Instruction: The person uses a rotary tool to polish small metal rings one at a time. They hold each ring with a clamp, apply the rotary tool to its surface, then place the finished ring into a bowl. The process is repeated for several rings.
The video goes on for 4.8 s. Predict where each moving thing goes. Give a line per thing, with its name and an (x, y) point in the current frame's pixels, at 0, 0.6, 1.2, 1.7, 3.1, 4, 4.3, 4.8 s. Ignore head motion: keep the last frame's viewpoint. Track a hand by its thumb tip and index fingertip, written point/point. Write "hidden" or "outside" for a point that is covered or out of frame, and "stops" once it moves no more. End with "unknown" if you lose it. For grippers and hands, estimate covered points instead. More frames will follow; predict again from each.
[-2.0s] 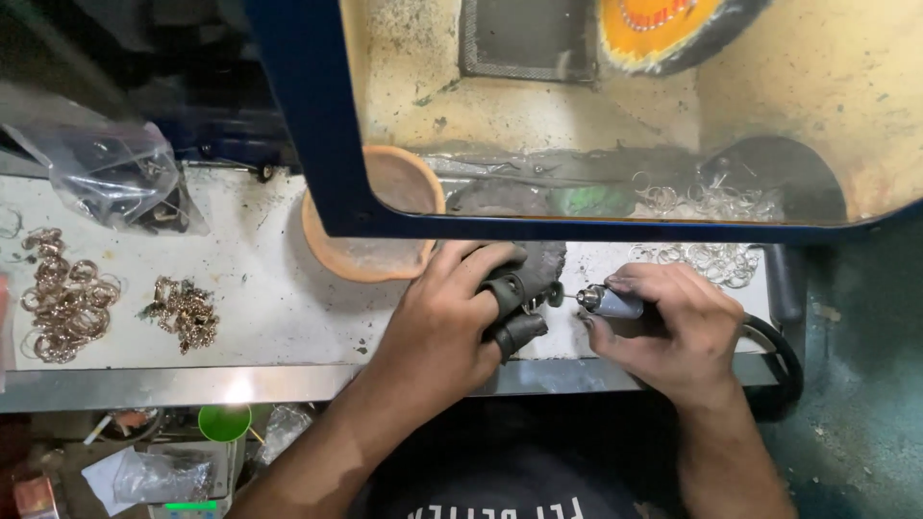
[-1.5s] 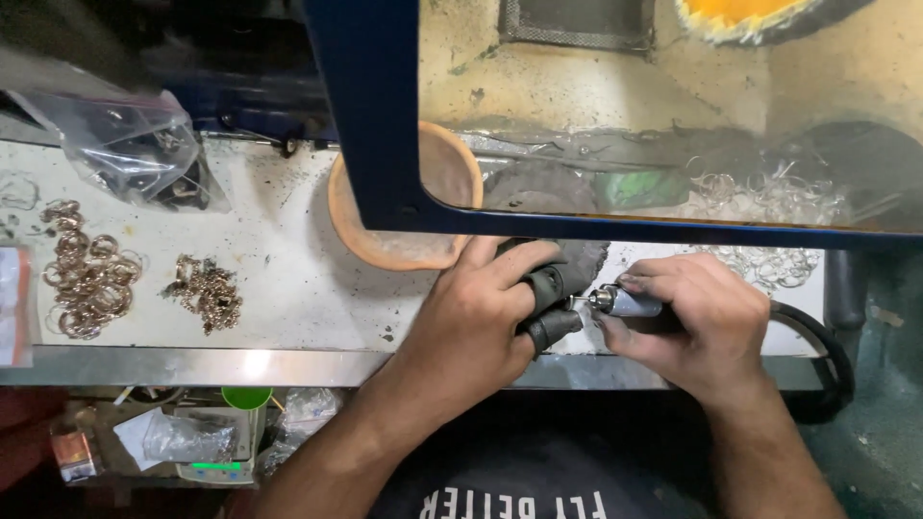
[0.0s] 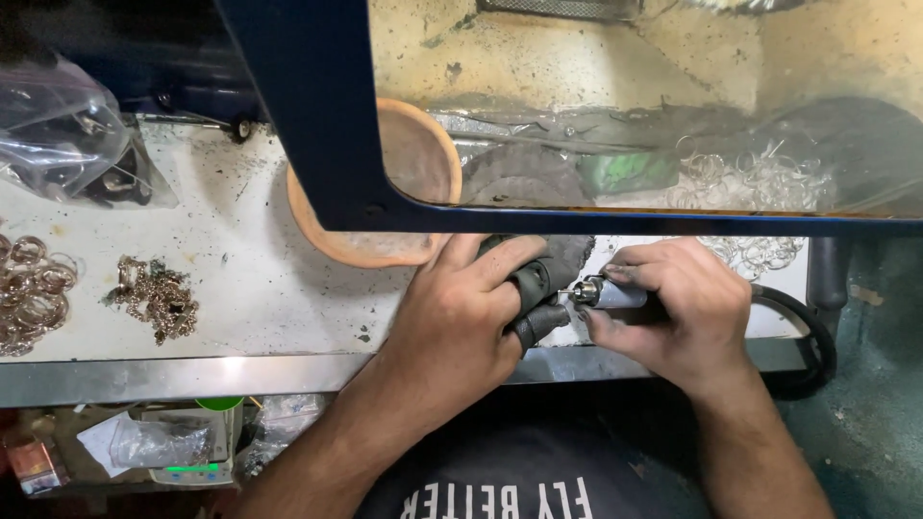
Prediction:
left hand: (497, 316)/(515, 301) (502, 318)/(514, 305) (497, 325)/(505, 314) (507, 317)/(516, 305) stops

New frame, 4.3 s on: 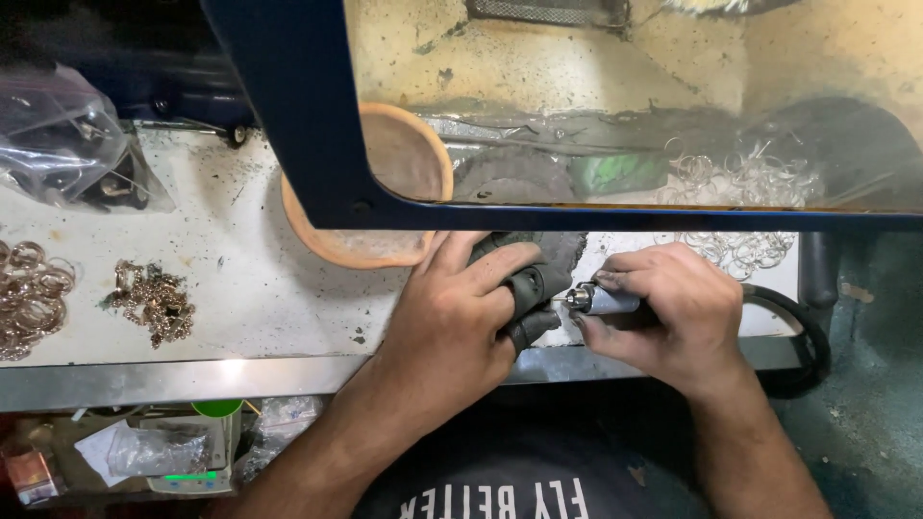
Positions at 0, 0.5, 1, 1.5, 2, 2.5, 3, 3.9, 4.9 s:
grey rotary tool handpiece: (610, 300) (613, 297) (615, 296) (688, 286) (695, 291) (734, 310) (844, 313) (809, 265) (771, 208)
small silver ring: (551, 304) (551, 302) (552, 299) (553, 299) (471, 257) (377, 207) stops
left hand: (498, 318)/(509, 306) (502, 314)/(517, 297) (513, 323)/(521, 293) (569, 334)/(532, 293) (369, 262)/(320, 203) (561, 396)/(564, 358) (560, 388)/(570, 338) (543, 384)/(572, 340) (557, 399)/(557, 351)
right hand: (575, 312)/(604, 286) (579, 307)/(609, 280) (579, 314)/(613, 282) (655, 280)/(709, 275) (662, 283)/(710, 276) (695, 307)/(750, 302) (799, 294)/(843, 285) (781, 271)/(819, 249) (749, 205)/(772, 161)

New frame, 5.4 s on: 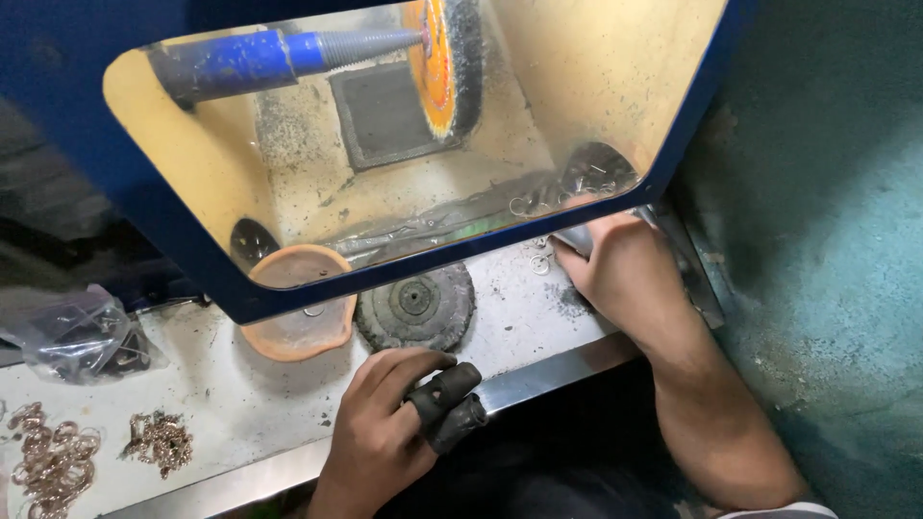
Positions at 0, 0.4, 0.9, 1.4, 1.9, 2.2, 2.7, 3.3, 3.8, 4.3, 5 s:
grey rotary tool handpiece: (574, 238) (566, 241) (561, 241) (458, 318) (485, 278) (489, 280) (516, 286) (529, 259) (512, 265) (504, 285) (506, 317)
left hand: (469, 405)/(460, 371) (469, 410)/(453, 374) (469, 409)/(451, 373) (460, 415)/(445, 393) (454, 380)/(423, 326) (434, 372)/(422, 345) (451, 357)/(427, 348) (449, 352)/(425, 346) (440, 354)/(429, 342) (437, 355)/(433, 328) (426, 364)/(430, 340)
right hand: (558, 245)/(569, 223) (555, 252)/(552, 214) (547, 252)/(553, 215) (475, 336)/(444, 306) (468, 316)/(496, 281) (468, 327)/(498, 280) (496, 303)/(518, 264) (510, 270)/(552, 264) (502, 285)/(525, 250) (487, 315)/(504, 263) (486, 335)/(497, 304)

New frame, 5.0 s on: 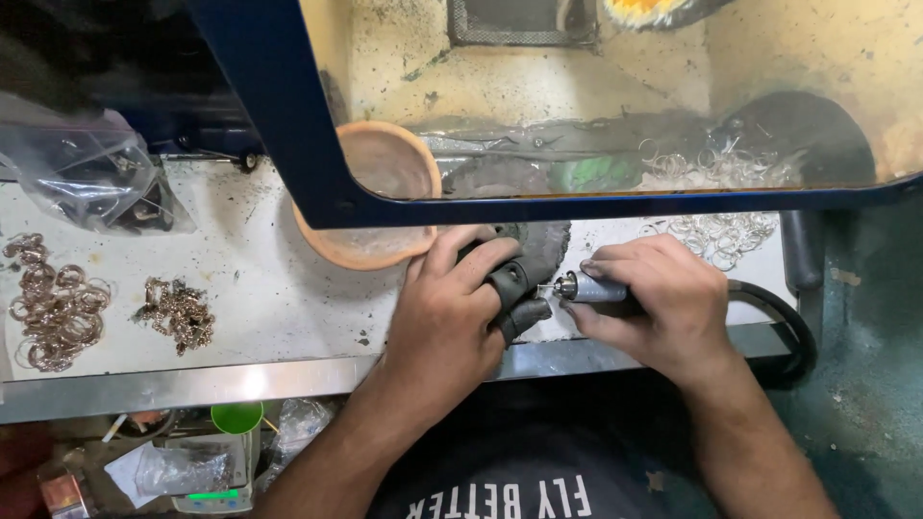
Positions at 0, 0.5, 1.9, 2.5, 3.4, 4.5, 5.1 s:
left hand: (492, 317)/(505, 292) (488, 317)/(496, 302) (517, 308)/(498, 306) (500, 315)/(504, 301) (507, 317)/(501, 306) (506, 314)/(507, 298) (533, 311)/(512, 298)

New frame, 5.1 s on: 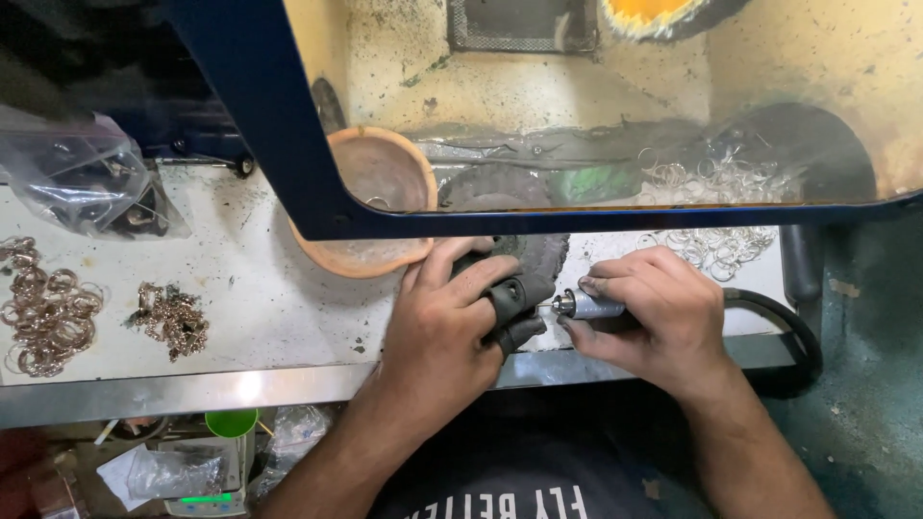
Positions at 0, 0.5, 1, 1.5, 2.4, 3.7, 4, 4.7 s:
grey rotary tool handpiece: (594, 304) (603, 304) (593, 304) (595, 305) (592, 304) (655, 289) (662, 293) (653, 290)
left hand: (531, 320)/(510, 307) (533, 322)/(512, 303) (503, 323)/(503, 310) (524, 317)/(504, 309) (533, 317)/(504, 309) (547, 340)/(518, 283) (520, 362)/(500, 286) (332, 278)/(376, 240)
right hand: (559, 317)/(588, 288) (570, 315)/(596, 287) (560, 318)/(588, 291) (567, 314)/(589, 286) (562, 317)/(586, 287) (632, 286)/(673, 274) (636, 286)/(673, 277) (627, 284)/(666, 268)

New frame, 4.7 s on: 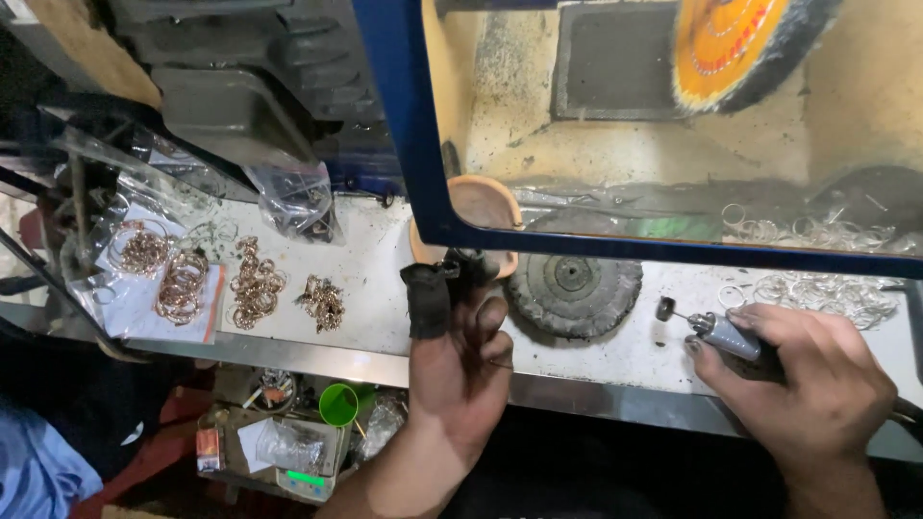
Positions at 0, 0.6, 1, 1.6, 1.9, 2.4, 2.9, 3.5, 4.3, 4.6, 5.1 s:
grey rotary tool handpiece: (730, 337) (729, 334) (727, 337) (734, 340) (744, 339) (760, 399) (625, 438) (653, 498) (766, 298) (756, 272) (773, 279)
left hand: (434, 281)/(471, 258) (454, 274)/(475, 251) (465, 315)/(427, 274) (500, 377)/(483, 335) (573, 387)/(573, 357) (555, 409)/(562, 376) (561, 427)/(562, 366) (591, 451)/(583, 337) (544, 371)/(549, 322) (550, 371)/(548, 332) (556, 378)/(547, 336)
right hand: (702, 328)/(745, 317) (698, 330)/(747, 326) (703, 326)/(742, 321) (709, 330)/(748, 324) (711, 333)/(755, 326) (701, 383)/(736, 352) (579, 461)/(583, 410) (624, 498)/(607, 450) (751, 313)/(764, 291) (738, 272)/(740, 241) (735, 278)/(782, 271)

